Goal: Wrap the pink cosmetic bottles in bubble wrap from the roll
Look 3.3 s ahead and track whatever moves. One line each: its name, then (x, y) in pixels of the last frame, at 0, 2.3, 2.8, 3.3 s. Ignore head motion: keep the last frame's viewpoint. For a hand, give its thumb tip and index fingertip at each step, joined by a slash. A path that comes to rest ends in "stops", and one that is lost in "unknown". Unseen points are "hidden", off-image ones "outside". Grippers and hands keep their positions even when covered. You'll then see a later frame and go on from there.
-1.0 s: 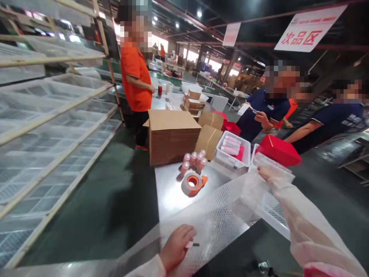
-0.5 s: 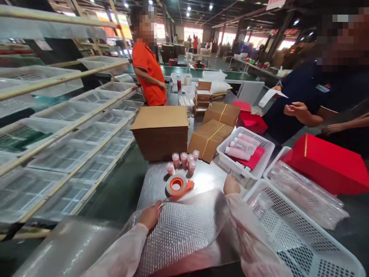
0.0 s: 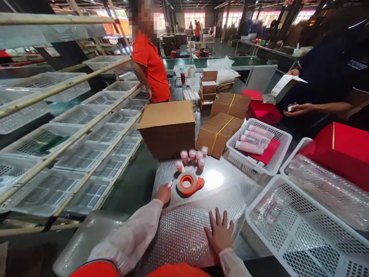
bubble wrap sheet: (193, 227) (200, 231) stops
pink cosmetic bottle: (201, 165) (222, 208) stops
pink cosmetic bottle: (180, 167) (180, 168) (211, 209) (213, 213)
left hand: (168, 186)/(168, 185) (196, 176)/(198, 172) (209, 201)/(207, 194) (216, 234)/(220, 232)
right hand: (207, 227)/(209, 212) (225, 218)/(226, 209) (229, 217)/(227, 210) (229, 217)/(228, 209)

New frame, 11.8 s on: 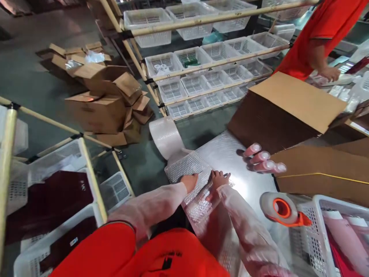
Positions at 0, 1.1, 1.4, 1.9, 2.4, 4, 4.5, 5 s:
bubble wrap sheet: (201, 202) (203, 200) (206, 196) (209, 195) (209, 196) hidden (210, 198) (211, 202)
orange tape dispenser with tape roll: (283, 209) (283, 209) (283, 209) (283, 209) (283, 209) (296, 225) (254, 214) (225, 213)
right hand: (215, 179)/(210, 171) (213, 193)/(213, 181) (216, 190)/(215, 185) (220, 191)/(224, 189) (221, 191)/(228, 188) unknown

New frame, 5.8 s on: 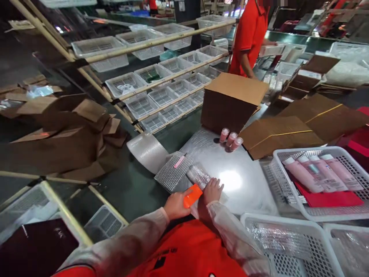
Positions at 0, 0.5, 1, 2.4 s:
bubble wrap sheet: (202, 181) (208, 174) (214, 167) (217, 165)
orange tape dispenser with tape roll: (192, 196) (192, 192) (216, 177) (211, 178)
left hand: (188, 210)/(192, 192) (189, 206)/(193, 187) (213, 189)/(217, 174) (206, 191)/(210, 175)

